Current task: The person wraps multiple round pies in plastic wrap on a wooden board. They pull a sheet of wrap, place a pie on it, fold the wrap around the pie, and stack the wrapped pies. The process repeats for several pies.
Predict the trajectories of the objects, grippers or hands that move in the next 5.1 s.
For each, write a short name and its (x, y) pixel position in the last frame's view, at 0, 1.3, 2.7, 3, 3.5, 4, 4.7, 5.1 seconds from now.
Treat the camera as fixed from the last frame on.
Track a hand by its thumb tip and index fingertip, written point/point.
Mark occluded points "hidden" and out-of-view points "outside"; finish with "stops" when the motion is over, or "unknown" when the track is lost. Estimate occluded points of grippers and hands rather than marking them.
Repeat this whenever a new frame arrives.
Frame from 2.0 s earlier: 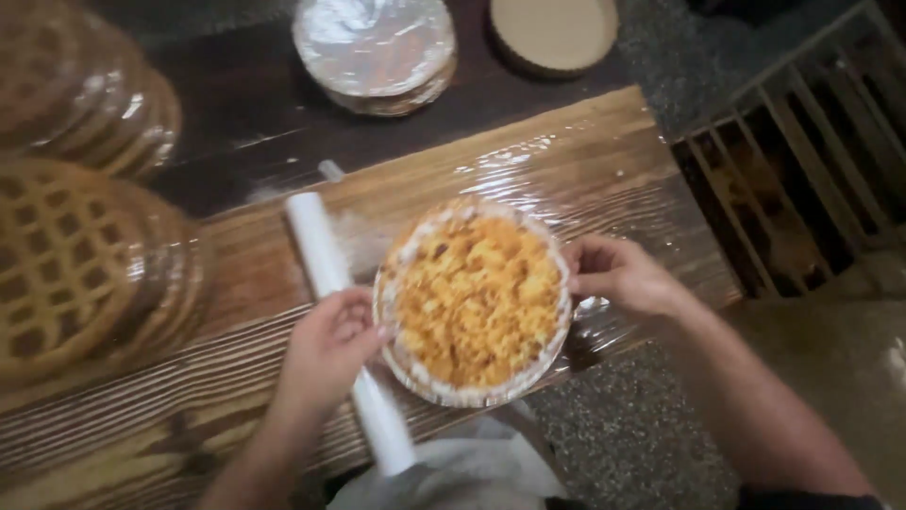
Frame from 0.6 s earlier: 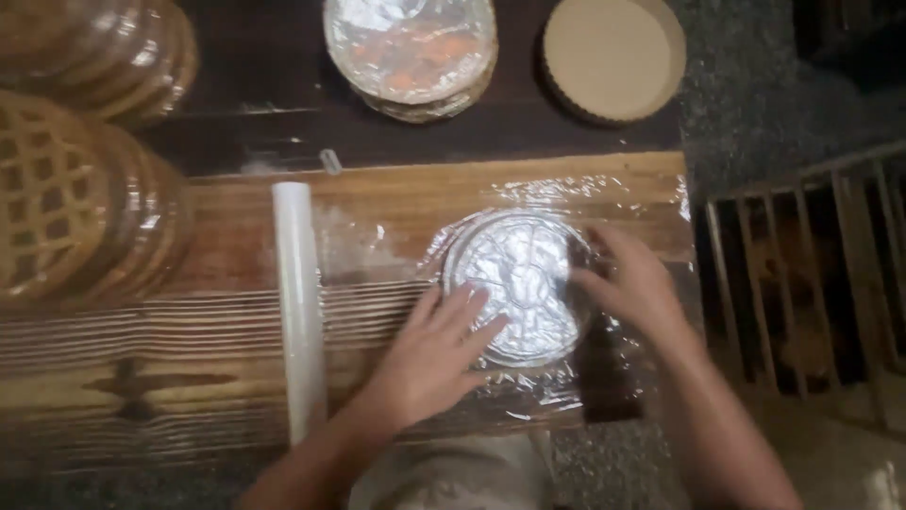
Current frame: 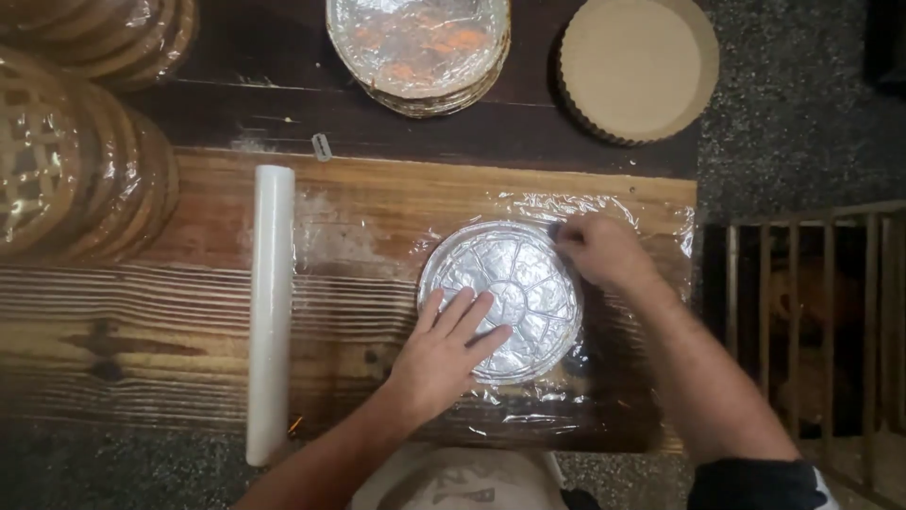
aluminum foil pie pan: (501, 302) (505, 298) outside (409, 10) (412, 23) stops
brown fluted paper pie mold: (638, 65) (638, 65) (638, 65) (638, 65) (633, 60) (632, 66) (663, 32) (467, 319)
roll of plastic wrap: (269, 315) (269, 315) (296, 287) (282, 301) (268, 312) stops
left hand: (481, 382)/(508, 327) (468, 386)/(501, 328) (282, 380)/(263, 347) (249, 389)/(234, 360) (309, 396)/(299, 367) (335, 410)/(327, 378) (374, 378)/(361, 339) (401, 334)/(382, 272)
right hand: (554, 249)/(555, 239) (581, 312)/(584, 314) (347, 19)/outside outside (565, 94)/(569, 92) (658, 64)/(706, 33) (759, 22)/(769, 25) (512, 450)/(537, 388)

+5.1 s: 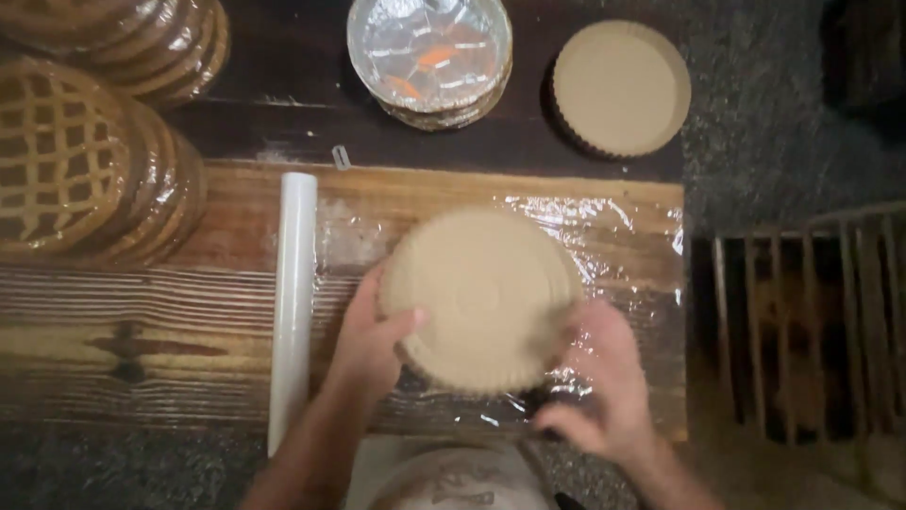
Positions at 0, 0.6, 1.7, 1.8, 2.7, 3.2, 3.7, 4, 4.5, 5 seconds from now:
brown fluted paper pie mold: (483, 299) (513, 301) stops
roll of plastic wrap: (290, 312) (290, 312) (242, 307) (239, 309) (222, 292) (224, 290) (222, 295) (238, 290) (198, 280) (206, 259)
razor blade: (341, 157) (341, 157) (338, 148) (344, 146) hidden hidden (310, 156) stops
left hand: (421, 315)/(400, 263) (473, 307)/(453, 253) (246, 295)/(245, 237) (245, 294)/(237, 230) (230, 286)/(213, 225) (228, 282)/(216, 225) (233, 285)/(221, 226) (255, 303)/(223, 237) (222, 299)/(192, 231) (285, 225)/(296, 200)
right hand: (532, 410)/(550, 358) (559, 319)/(583, 282) (339, 156)/(354, 154) (340, 156)/(353, 152) (316, 181)/(333, 181) (308, 391)/(312, 394) (327, 151)/(336, 147) (327, 201)/(330, 178) (310, 208)/(318, 185) (286, 217)/(293, 185)

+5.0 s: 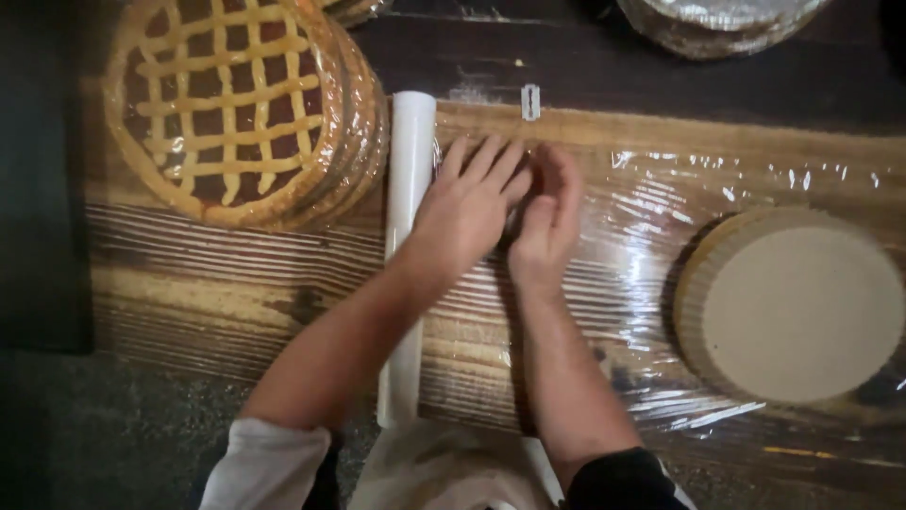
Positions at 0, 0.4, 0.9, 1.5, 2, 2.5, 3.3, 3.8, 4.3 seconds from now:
sheet of clear plastic wrap: (694, 290) (693, 301) (695, 317) (760, 332) (835, 338) (846, 337) outside (856, 352) (902, 356)
left hand: (511, 196)/(528, 164) (508, 204)/(551, 158) (477, 205)/(551, 158) (613, 252)/(632, 258) (860, 174)/(828, 175) (875, 155)/(834, 144) outside outside outside
right hand: (546, 194)/(551, 150) (414, 398)/(426, 327) (482, 461)/(513, 439) (618, 468)/(639, 471) (808, 472)/(821, 450) (807, 492)/(830, 470) outside outside outside

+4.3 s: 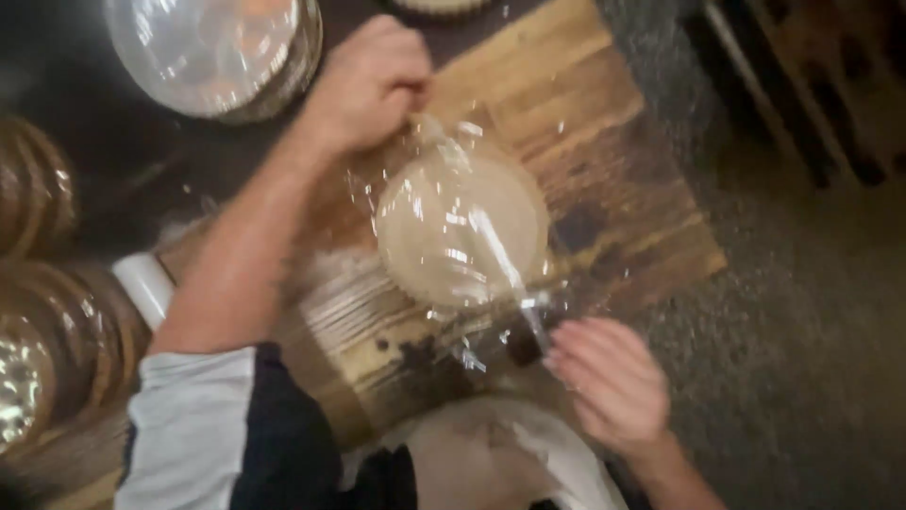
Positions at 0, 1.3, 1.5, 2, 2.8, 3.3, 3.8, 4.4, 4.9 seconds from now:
sheet of clear plastic wrap: (460, 234) (450, 226) (449, 231) (445, 235) (441, 233) (433, 231) (442, 234) (452, 235) (453, 245)
left hand: (415, 96)/(420, 96) (471, 214)/(455, 177) (473, 218)/(456, 188) (376, 156)/(374, 150) (323, 139)/(324, 131) (376, 166)/(353, 130) (346, 180)/(350, 176) (408, 156)/(414, 151) (460, 179)/(441, 130)
right hand: (573, 379)/(556, 360) (449, 116)/(455, 98) (454, 143)/(447, 140) (443, 228)/(427, 192) (448, 230)/(432, 193) (447, 231)/(431, 194) (448, 231)/(434, 195) (445, 230)/(432, 193) (454, 232)/(443, 204)

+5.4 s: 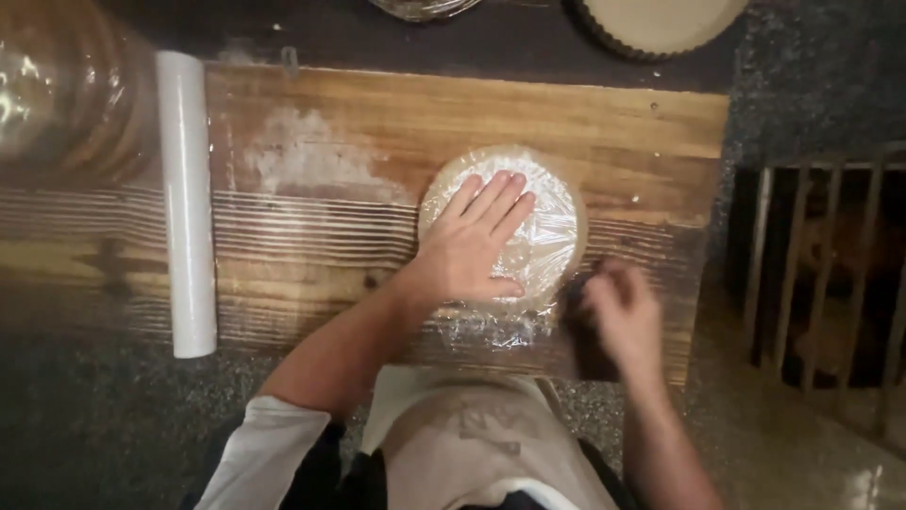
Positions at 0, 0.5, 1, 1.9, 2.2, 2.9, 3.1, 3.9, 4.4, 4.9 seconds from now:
crumb-topped pie: hidden hidden hidden (496, 226) (494, 223) (441, 285) (198, 296) (67, 269) stops
brown fluted paper pie mold: (504, 228) (504, 228) (504, 228) (497, 225) (494, 222) (447, 288) (205, 295) hidden hidden hidden
roll of plastic wrap: (187, 204) (187, 204) (187, 204) (187, 204) (187, 204) (187, 204) (187, 204) (187, 204) (187, 204) (176, 232)
sheet of clear plastic wrap: (503, 241) (494, 247) (484, 233) (489, 228) (489, 224) (435, 291) (182, 303) (54, 272) stops
left hand: (523, 291)/(533, 194) (509, 302)/(524, 197) (473, 252)/(500, 225) (485, 255)/(482, 164) (477, 210)/(437, 154) (340, 253)/(332, 203) (132, 323)/(154, 291) (88, 321)/(65, 305) (202, 349)/(146, 333) (196, 347)/(187, 338)
right hand: (589, 275)/(599, 260) (549, 311)/(556, 310) (518, 243)/(508, 238) (480, 285)/(525, 230) (500, 243)/(565, 197) (411, 208)/(393, 168) (207, 205)/(176, 212) (246, 181)/(254, 208) (162, 47)/(178, 25) (205, 122)/(181, 81)

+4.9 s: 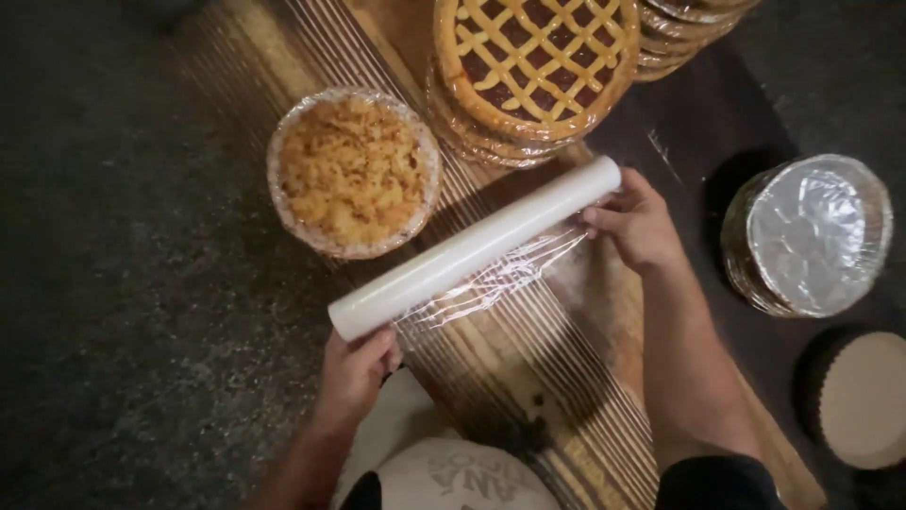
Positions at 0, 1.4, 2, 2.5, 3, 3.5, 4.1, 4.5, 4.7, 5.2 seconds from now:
roll of plastic wrap: (476, 248) outside outside (654, 452) (612, 349) (600, 311) (604, 331) (569, 334) (552, 336) (552, 336)
left hand: (392, 335)/(385, 317) outside outside (587, 417)/(607, 382) (557, 365)/(556, 321) (539, 331)/(532, 292) (538, 334)/(525, 299) (508, 316)/(482, 265) (363, 403)/(360, 361) (209, 243)/(215, 210)
right hand: (585, 217)/(596, 178) outside outside outside outside outside outside outside outside (535, 358)/(499, 361)

